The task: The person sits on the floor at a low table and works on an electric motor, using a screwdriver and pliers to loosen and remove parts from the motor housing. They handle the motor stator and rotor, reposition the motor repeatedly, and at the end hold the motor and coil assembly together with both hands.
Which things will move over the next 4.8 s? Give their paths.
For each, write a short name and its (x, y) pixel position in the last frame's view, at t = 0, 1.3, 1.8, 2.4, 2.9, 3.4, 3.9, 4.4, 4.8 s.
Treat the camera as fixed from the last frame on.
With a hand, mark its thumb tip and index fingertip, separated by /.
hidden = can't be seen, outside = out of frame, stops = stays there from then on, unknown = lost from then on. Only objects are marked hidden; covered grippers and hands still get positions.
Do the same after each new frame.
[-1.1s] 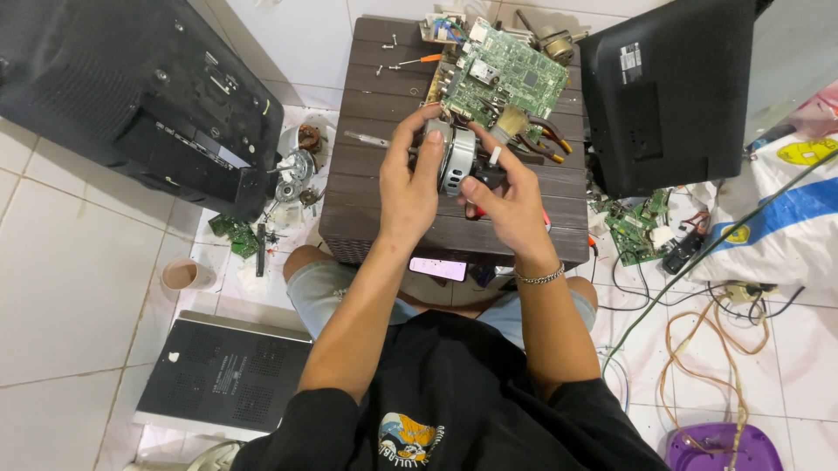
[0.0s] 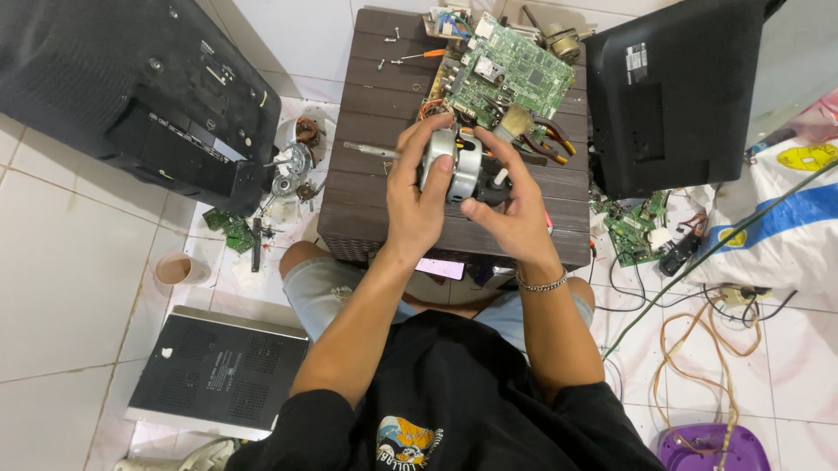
silver motor housing half with rotor shaft: (435, 161) (398, 168) (311, 170) (319, 163) (361, 139) (386, 149) (389, 153) (393, 152) (384, 159)
silver motor end cover with black gearbox: (475, 170) (445, 174) (424, 179) (426, 194) stops
copper-wound stator coil: (431, 113) (431, 113) (431, 113) (419, 106) (444, 107) (416, 143) (413, 152) (415, 156) (389, 160)
left hand: (447, 156)/(448, 116) (386, 154)/(403, 136) (268, 147)/(295, 137) (287, 146)/(307, 130) (335, 127)/(341, 98) (372, 141)/(381, 110) (365, 142)/(384, 110) (378, 146)/(387, 112) (355, 140)/(380, 113)
right hand: (453, 208)/(477, 138) (423, 205)/(446, 150) (408, 200)/(434, 171) (417, 132)/(413, 116) (468, 106)/(462, 102) (424, 159)/(430, 129) (411, 185)/(437, 113) (405, 184)/(429, 122) (406, 189)/(416, 124)

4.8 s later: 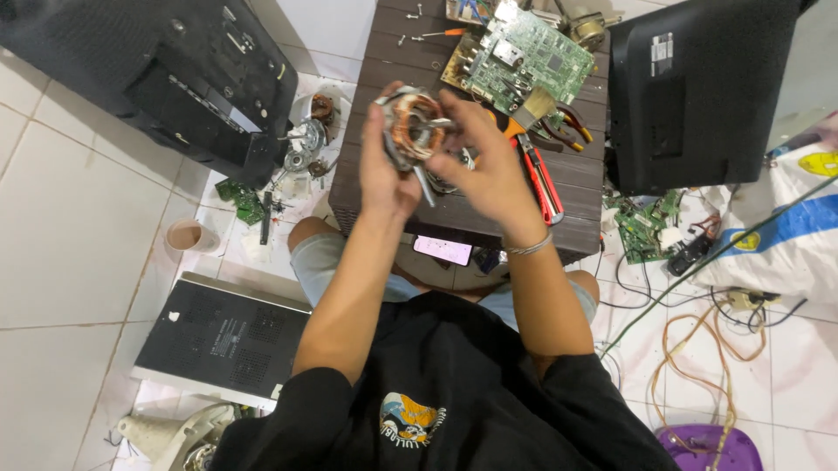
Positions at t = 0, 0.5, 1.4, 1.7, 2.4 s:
silver motor housing half with rotor shaft: (403, 131) (389, 115) (426, 108) (432, 93) (453, 102)
silver motor end cover with black gearbox: (448, 174) (464, 151) (493, 112) (523, 94) (538, 105)
copper-wound stator coil: (416, 126) (416, 110) (460, 114) (463, 89) (481, 95)
left hand: (376, 108)/(403, 82) (406, 101)/(401, 78) (441, 109)/(430, 81) (465, 93)/(437, 61) (497, 105)/(447, 55)
right hand: (425, 161)/(440, 95) (412, 121)/(461, 54) (495, 133)/(542, 74) (537, 110)/(551, 60) (556, 120)/(556, 69)

